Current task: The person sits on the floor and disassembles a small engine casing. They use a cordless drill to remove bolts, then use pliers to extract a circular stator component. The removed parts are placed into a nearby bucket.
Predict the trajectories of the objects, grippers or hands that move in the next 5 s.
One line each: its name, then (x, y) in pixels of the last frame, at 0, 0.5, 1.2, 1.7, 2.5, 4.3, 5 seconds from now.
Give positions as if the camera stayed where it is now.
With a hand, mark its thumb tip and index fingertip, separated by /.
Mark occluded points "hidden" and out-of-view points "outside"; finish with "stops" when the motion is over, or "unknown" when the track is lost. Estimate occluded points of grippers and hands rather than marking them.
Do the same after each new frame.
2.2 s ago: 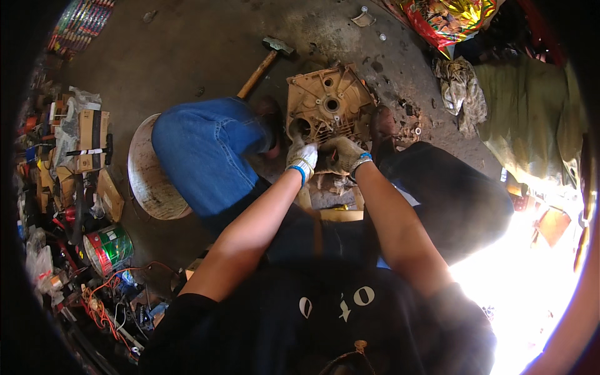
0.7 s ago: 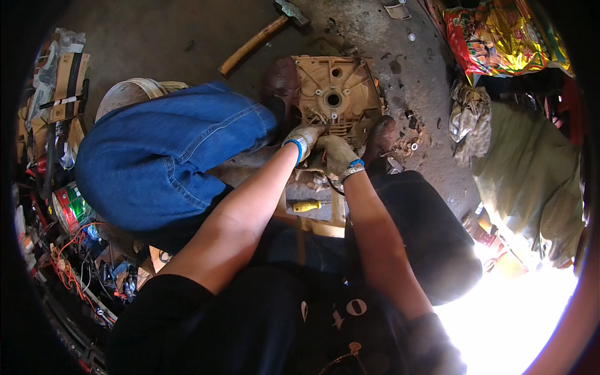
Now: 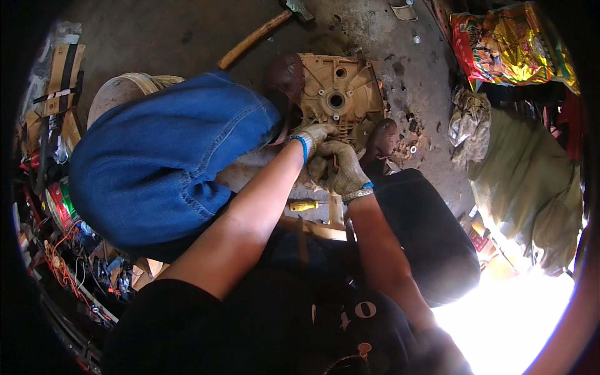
circular stator with copper coils and lead wire: hidden (328, 163) (332, 157) (328, 160) (300, 115) (315, 91) (297, 86)
left hand: (332, 136)/(337, 137) (384, 168)/(379, 174) (323, 151)/(312, 134) (325, 159)/(319, 154) (296, 93)/(296, 93) (325, 84)/(333, 87) (302, 72)/(306, 76)
right hand: (324, 147)/(322, 151) (359, 204)/(355, 207) (347, 176)/(352, 166) (357, 149)/(355, 150) (318, 137)/(302, 133) (318, 135)/(309, 136) (343, 130)/(333, 125)

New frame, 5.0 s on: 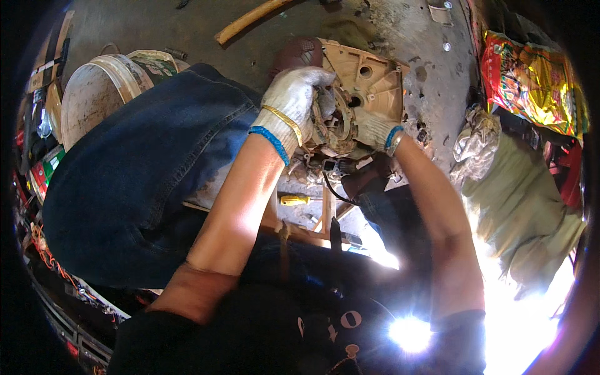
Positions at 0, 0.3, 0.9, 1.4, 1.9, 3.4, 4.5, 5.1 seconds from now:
circular stator with copper coils and lead wire: (330, 117) (326, 121) (311, 175) (322, 168) (326, 178) (339, 184) (354, 197) (355, 191)
left hand: (324, 72)/(328, 77) (317, 82)/(327, 81) (296, 143)/(303, 144) (294, 138)/(304, 143) (300, 151)/(308, 151) (307, 159)/(319, 157) (332, 164)/(343, 171) (328, 164)/(336, 170)
right hand: (352, 134)/(341, 126) (358, 130)/(359, 128) (319, 127)/(311, 139) (328, 135)/(317, 133) (350, 138)/(348, 135) (335, 150)/(332, 147) (353, 171)/(333, 161) (331, 157)/(325, 156)

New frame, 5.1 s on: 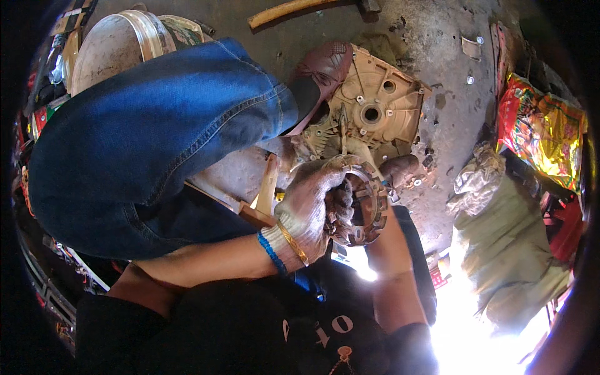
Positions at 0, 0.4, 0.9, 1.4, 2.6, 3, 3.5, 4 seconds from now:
circular stator with copper coils and lead wire: (357, 202) (355, 202) (351, 207) (361, 203) (382, 87) (316, 200) (335, 195) (331, 192)
left hand: (336, 168)/(342, 177) (337, 173)/(347, 181) (336, 170)/(345, 179) (342, 167)/(349, 185) (335, 47)/(357, 50) (303, 160)/(320, 162) (308, 160)/(328, 159) (300, 155)/(318, 156)
right hand: (336, 163)/(330, 161) (370, 151)/(373, 151) (339, 159)/(333, 154) (347, 197)/(336, 181) (386, 115)/(373, 100) (342, 137)/(326, 135) (336, 142)/(321, 141) (340, 140)/(325, 138)

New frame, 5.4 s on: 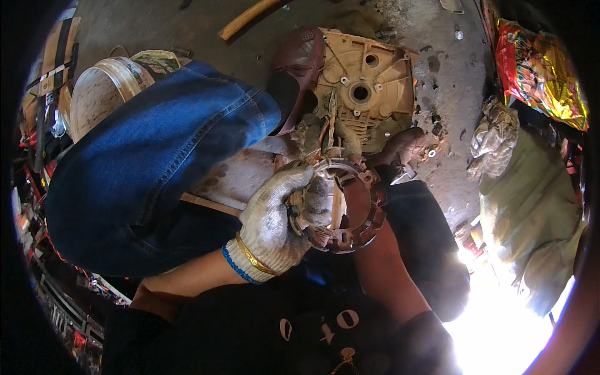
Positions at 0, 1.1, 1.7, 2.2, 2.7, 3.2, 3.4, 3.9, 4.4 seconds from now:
circular stator with copper coils and lead wire: (337, 204) (334, 210) (343, 218) (341, 214) (336, 222) (349, 229) (344, 231) (351, 225) (435, 265)
pliers with black and orange handles: hidden (342, 127) (329, 130) (341, 126) (345, 127) (332, 131) (336, 127) (468, 85) hidden
left hand: (303, 168)/(329, 169) (309, 176)/(323, 173) (319, 189)/(332, 189) (315, 194)/(328, 183) (317, 191)/(330, 182) (331, 220)/(346, 195) (339, 233)/(360, 209) (356, 263)/(356, 211) (380, 298)/(457, 229)
right hand: (333, 125)/(322, 120) (346, 120)/(336, 123) (328, 204)/(322, 195) (348, 135)/(341, 141) (348, 116)/(337, 122) (343, 212)/(335, 204) (349, 164)/(341, 163) (465, 74)/(443, 67) unknown

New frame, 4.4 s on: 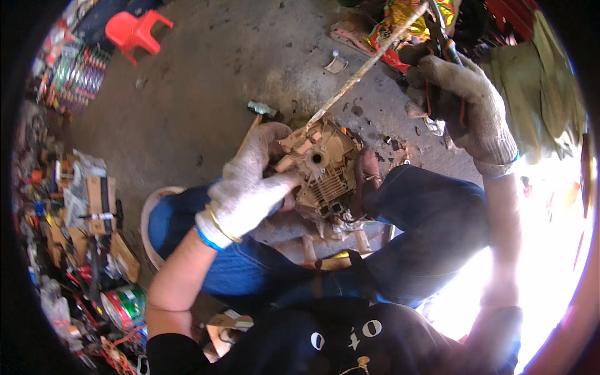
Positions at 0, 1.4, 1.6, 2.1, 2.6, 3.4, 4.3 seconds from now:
circular stator with copper coils and lead wire: (298, 148) (289, 62) (284, 60) (279, 63) (273, 61) (280, 68) (279, 71)
pliers with black and orange handles: (442, 54) (358, 39) (354, 33) (351, 38) (348, 46) (345, 60) (342, 64)
left hand: (294, 176)/(289, 134) (230, 34)/(262, 42) (223, 35)/(255, 42) (210, 38)/(241, 48) (204, 38)/(239, 54) (214, 43)/(256, 36) (213, 56)/(258, 47)
right hand: (433, 62)/(415, 62) (345, 41)/(341, 45) (339, 38)/(336, 40) (337, 46)/(331, 45) (334, 58)/(323, 54) (332, 67)/(329, 67) (330, 61)/(321, 66)

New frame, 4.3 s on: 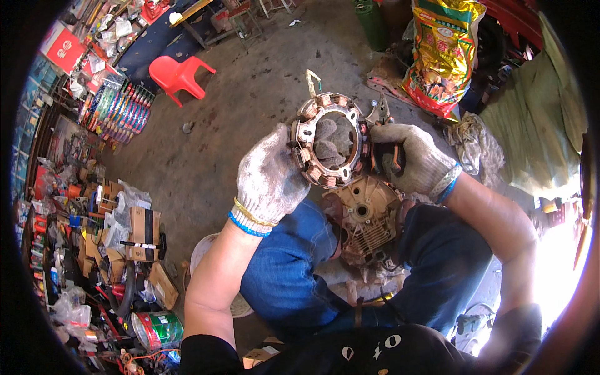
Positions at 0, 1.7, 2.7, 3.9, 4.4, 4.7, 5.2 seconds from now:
circular stator with copper coils and lead wire: (331, 141) (336, 172) (372, 186) (316, 138) (327, 143) (332, 142) (338, 135)
pliers with black and orange handles: (385, 129) (392, 107) (418, 87) (386, 131) (379, 144) (377, 141) (368, 142)
left hand: (270, 126)/(311, 118) (335, 191)/(337, 157) (374, 168)/(368, 148) (295, 118)/(298, 108) (325, 129)/(328, 110) (337, 133)/(331, 106) (348, 153)/(338, 114)
right hand: (375, 128)/(367, 132) (373, 126)/(372, 122) (406, 119)/(391, 91) (385, 166)/(384, 148) (390, 166)/(389, 150) (395, 169)/(396, 162) (392, 173)/(393, 164)

